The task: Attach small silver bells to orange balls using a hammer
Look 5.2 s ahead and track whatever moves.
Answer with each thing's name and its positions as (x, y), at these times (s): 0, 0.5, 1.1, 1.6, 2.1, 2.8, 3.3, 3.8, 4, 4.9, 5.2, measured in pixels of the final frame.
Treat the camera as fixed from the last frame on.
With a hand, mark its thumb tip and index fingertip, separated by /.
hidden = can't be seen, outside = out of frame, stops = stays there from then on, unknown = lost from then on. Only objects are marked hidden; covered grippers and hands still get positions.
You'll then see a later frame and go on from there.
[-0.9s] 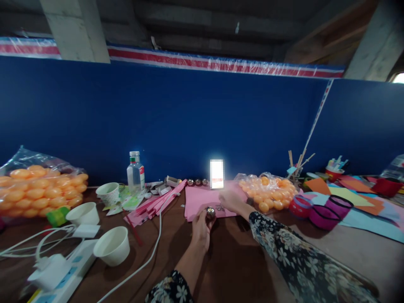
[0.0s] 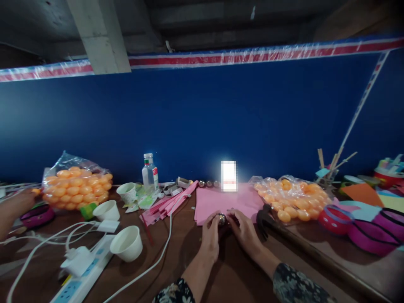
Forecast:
right hand: (230, 217)/(226, 217) (230, 217)/(226, 216) (232, 217)/(228, 216) (231, 217)/(229, 217) (229, 220)/(228, 220) (228, 219)/(228, 222) stops

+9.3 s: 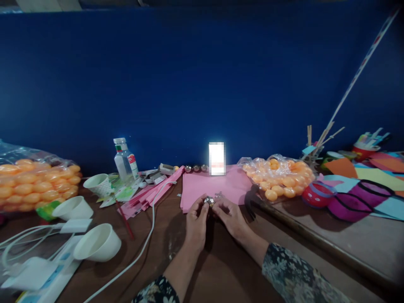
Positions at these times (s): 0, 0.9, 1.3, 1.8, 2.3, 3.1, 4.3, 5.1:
shiny silver bell: (209, 202) (211, 203) (210, 202) (210, 203) (210, 203) (205, 205) (208, 211) (211, 207)
claw hammer with wooden handle: (296, 228) (296, 228) (296, 228) (296, 228) (296, 228) (296, 228) (248, 239) (253, 233)
left hand: (208, 204)/(205, 193) (210, 205)/(208, 196) (209, 204)/(205, 193) (207, 203)/(207, 195) (208, 204)/(206, 194) (215, 206)/(206, 195) (221, 211)/(216, 200) (220, 211)/(215, 198)
right hand: (214, 207)/(214, 212) (214, 206)/(214, 207) (215, 205)/(214, 204) (213, 208)/(214, 199) (213, 209)/(214, 200) (261, 213)/(256, 201) (253, 251)/(255, 259) (253, 244)/(256, 257)

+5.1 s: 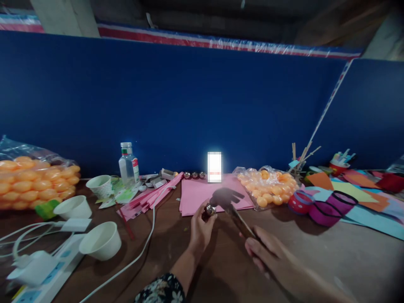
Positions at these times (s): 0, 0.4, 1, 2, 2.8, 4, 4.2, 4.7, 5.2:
left hand: (217, 214)/(212, 202) (219, 213)/(214, 202) (218, 214)/(216, 211) (213, 210)/(209, 200) (206, 206)/(211, 203) (204, 206)/(208, 204) (205, 206)/(210, 203) (206, 206)/(209, 203) (208, 207)/(209, 205)

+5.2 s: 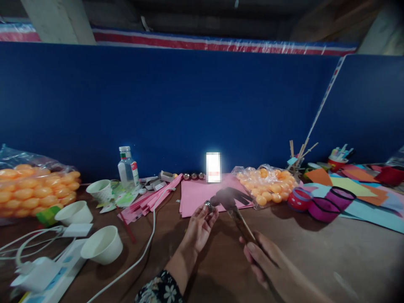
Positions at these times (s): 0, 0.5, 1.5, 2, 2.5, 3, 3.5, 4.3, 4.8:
shiny silver bell: (208, 207) (208, 207) (208, 208) (207, 208) (209, 208) (210, 208) (210, 209) (214, 211) (215, 210)
claw hammer with wooden handle: (246, 232) (268, 221) (274, 222) (283, 226) stops
right hand: (247, 240)/(248, 253) (262, 223)/(260, 220) (271, 221)/(269, 217) (232, 207)/(229, 203) (223, 203)/(221, 204) (224, 203)/(220, 203) stops

